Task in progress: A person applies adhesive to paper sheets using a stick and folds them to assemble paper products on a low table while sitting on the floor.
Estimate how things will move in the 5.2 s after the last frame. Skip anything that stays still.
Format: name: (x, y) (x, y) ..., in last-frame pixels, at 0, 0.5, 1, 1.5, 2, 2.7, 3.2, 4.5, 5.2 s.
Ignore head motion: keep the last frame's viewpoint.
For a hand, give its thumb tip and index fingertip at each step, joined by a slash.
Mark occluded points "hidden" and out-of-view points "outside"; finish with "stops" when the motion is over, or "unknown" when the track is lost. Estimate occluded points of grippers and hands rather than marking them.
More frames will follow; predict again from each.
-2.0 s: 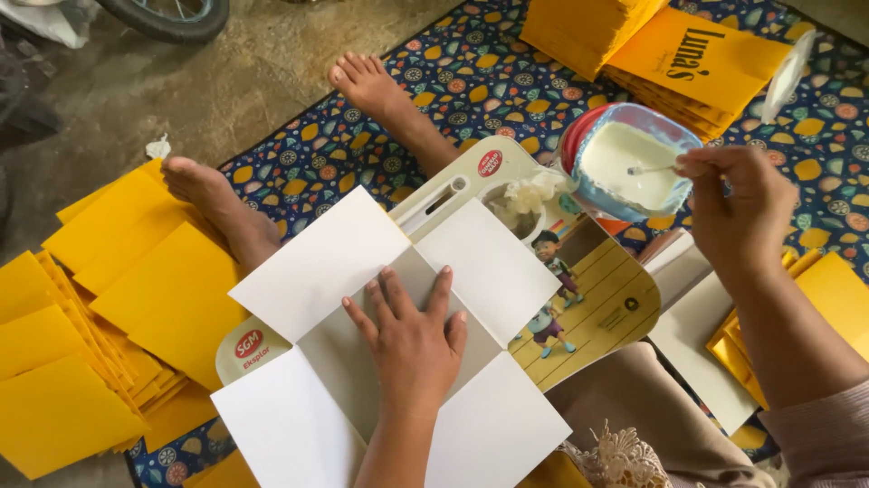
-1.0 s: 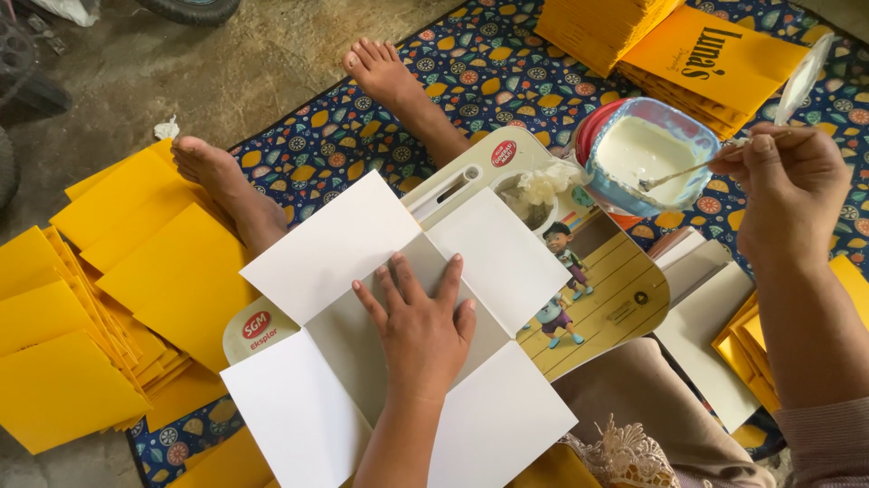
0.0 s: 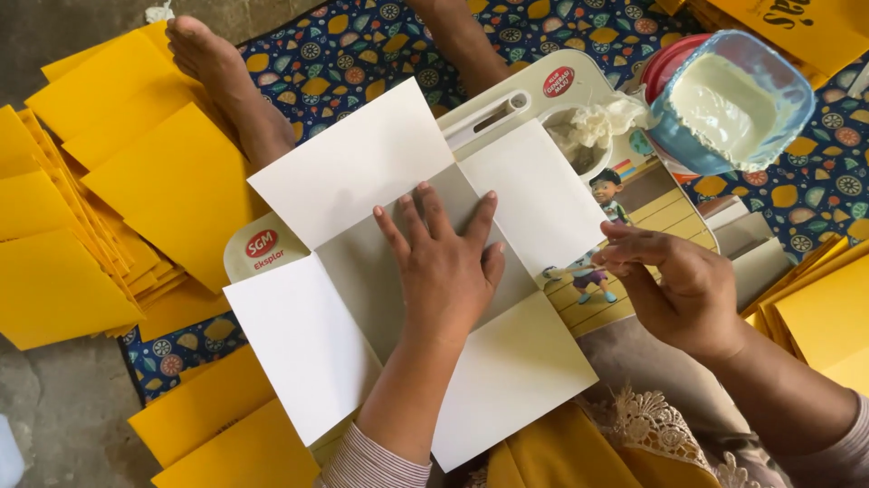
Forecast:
thin wooden glue stick: (581, 267) (633, 231) (627, 246) (570, 277) (570, 286) (587, 274) (625, 239) (544, 143) (555, 162)
right hand: (615, 260)/(616, 257) (673, 211)/(677, 213) (666, 231)/(672, 239) (597, 268)/(602, 270) (597, 280)/(602, 283) (605, 284)/(607, 285) (650, 241)/(648, 244) (584, 130)/(565, 141) (597, 177)/(581, 179)

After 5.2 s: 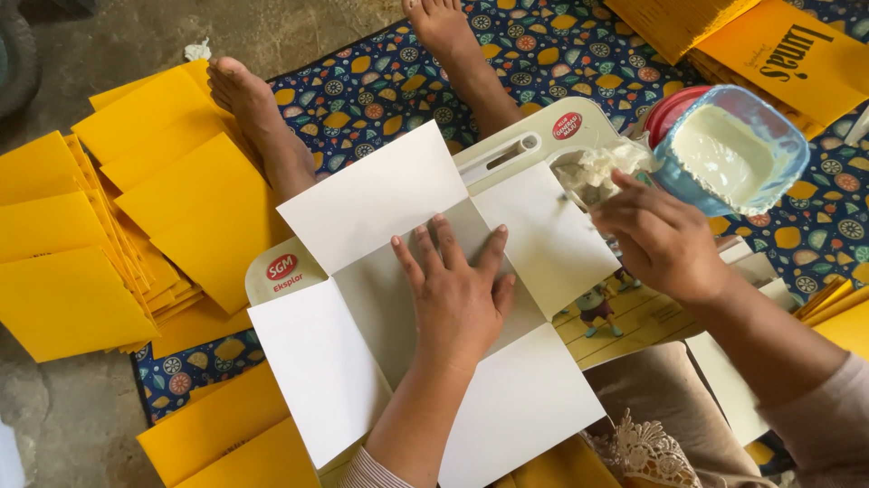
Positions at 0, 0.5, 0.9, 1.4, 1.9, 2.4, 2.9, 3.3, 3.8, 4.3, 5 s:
thin wooden glue stick: (587, 205) (648, 269) (561, 178) (644, 285) (721, 195) (716, 202) (715, 220) stops
left hand: (508, 271)/(499, 228) (508, 273)/(499, 228) (508, 273)/(500, 228) (506, 273)/(497, 228) (507, 271)/(499, 225) (507, 271)/(499, 225) (505, 272)/(478, 215) (514, 288)/(469, 241) (457, 250)/(428, 210) (325, 253)/(349, 201) (422, 228)/(401, 191)
right hand: (612, 217)/(598, 219) (673, 283)/(678, 286) (593, 191)/(587, 192) (677, 303)/(675, 303) (715, 257)/(718, 240) (695, 262)/(704, 242) (646, 255)/(636, 234) (585, 204)/(582, 171) (529, 197)/(493, 204) (425, 313)/(425, 230) (544, 208)/(499, 163)

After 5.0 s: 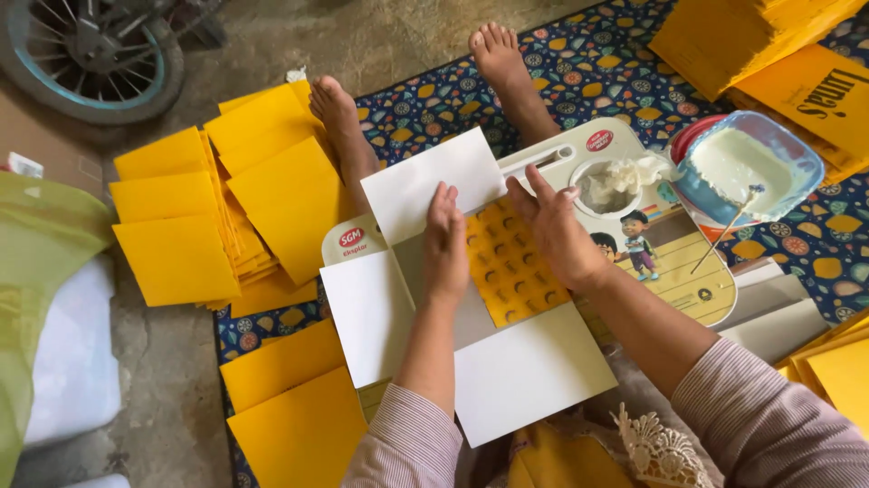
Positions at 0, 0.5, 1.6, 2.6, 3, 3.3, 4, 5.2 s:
thin wooden glue stick: (724, 233) (724, 233) (786, 184) (773, 191) (699, 214) (614, 202) (430, 232) (435, 227)
cross-shaped paper sheet, white inside and patterned yellow outside: (471, 277) (477, 280) (477, 280) (477, 280) (477, 274) (469, 287) (461, 294) (463, 295)
left hand: (457, 212)/(443, 185) (537, 251)/(506, 206) (561, 285)/(528, 211) (570, 273)/(528, 205) (516, 246)/(502, 210) (492, 303)/(457, 257) (475, 341)/(436, 294) (477, 337)/(436, 293)
right hand: (559, 198)/(526, 165) (727, 270)/(704, 245) (849, 167)/(845, 159) outside (736, 200)/(724, 199) (627, 191)/(625, 192) (425, 230)/(425, 225) (427, 225)/(424, 219)

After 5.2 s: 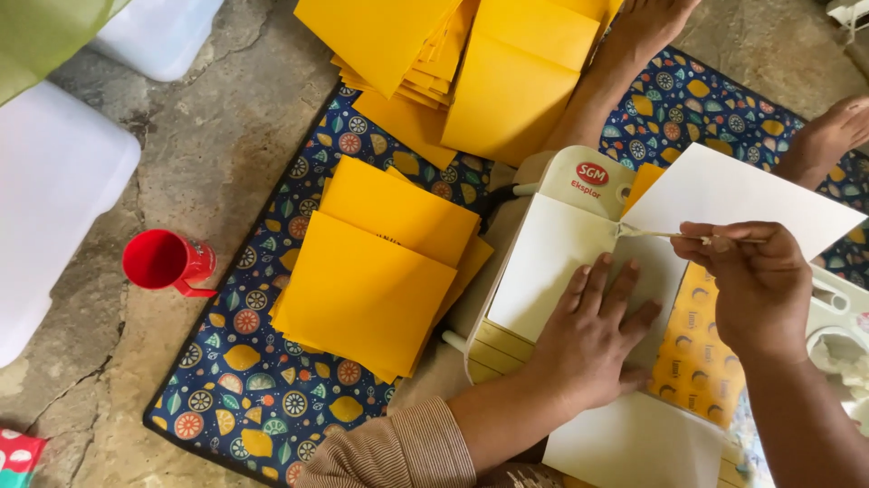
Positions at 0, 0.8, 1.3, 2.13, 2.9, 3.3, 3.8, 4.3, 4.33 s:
thin wooden glue stick: (668, 236) (578, 208) (546, 261) (557, 228) (654, 239) (590, 216) (538, 267) (533, 314) (537, 317)
left hand: (646, 375)/(651, 305) (638, 374)/(646, 293) (637, 375)/(637, 299) (640, 378)/(644, 295) (636, 373)/(644, 303) (636, 381)/(644, 303) (634, 389)/(640, 336) (648, 472)/(653, 401) (645, 479)/(649, 400)
right hand: (714, 244)/(726, 238) (620, 208)/(625, 204) (595, 251)/(589, 250) (606, 221)/(597, 216) (705, 242)/(717, 237) (637, 216)/(647, 211) (585, 260)/(579, 257) (572, 317)/(564, 310) (574, 319)/(567, 312)

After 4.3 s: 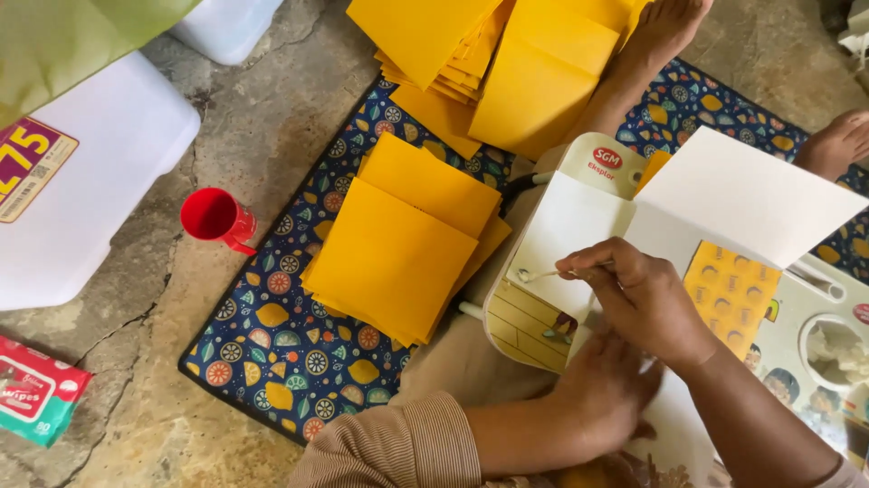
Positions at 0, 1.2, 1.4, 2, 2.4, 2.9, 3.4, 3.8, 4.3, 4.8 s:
thin wooden glue stick: (551, 274) (574, 295) (543, 277) (590, 306) (608, 317) (577, 289) outside outside outside outside
left hand: (648, 431)/(654, 358) (639, 418)/(641, 364) (635, 418)/(642, 383) (636, 420)/(642, 356) (640, 422)/(642, 359) (645, 409)/(645, 362) (652, 413)/(680, 351) (629, 411)/(660, 353) (648, 410)/(671, 352) (658, 416)/(673, 353)
right hand: (586, 276)/(580, 269) (624, 311)/(621, 302) (580, 288)/(584, 285) (633, 323)/(633, 316) (648, 331)/(646, 327) (597, 306)/(586, 305) outside outside (867, 484)/outside (747, 435)/(765, 414)

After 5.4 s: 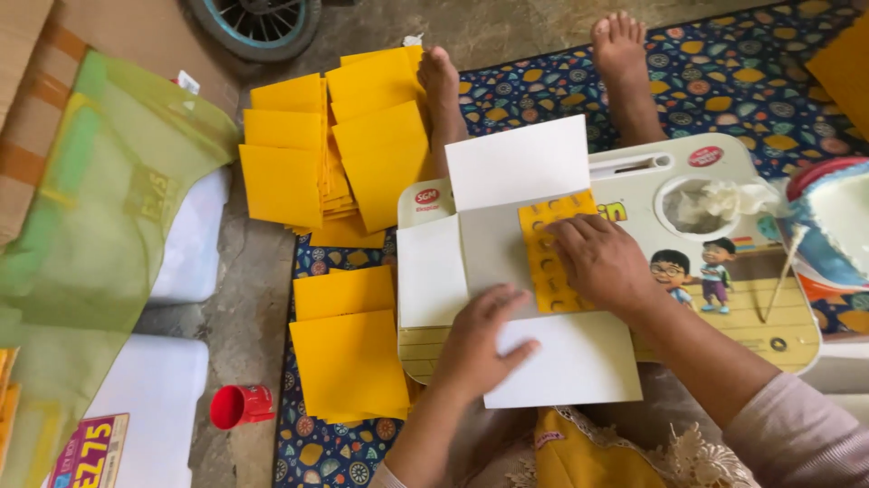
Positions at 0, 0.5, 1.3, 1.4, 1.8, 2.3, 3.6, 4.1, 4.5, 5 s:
left hand: (528, 336)/(516, 291) (422, 285)/(401, 270) (441, 352)/(455, 328) (430, 348)/(440, 324) (432, 346)/(442, 321) (510, 268)/(503, 247) (562, 271)/(538, 213) (569, 267)/(554, 222) (571, 271)/(546, 220) (579, 287)/(545, 222)
right hand: (557, 245)/(554, 231) (568, 254)/(554, 242) (579, 254)/(563, 235) (580, 252)/(565, 234) (578, 252)/(564, 236) (588, 248)/(575, 235) (583, 239)/(582, 229) (586, 238)/(582, 230) (586, 238)/(580, 227) (593, 229)/(590, 198)

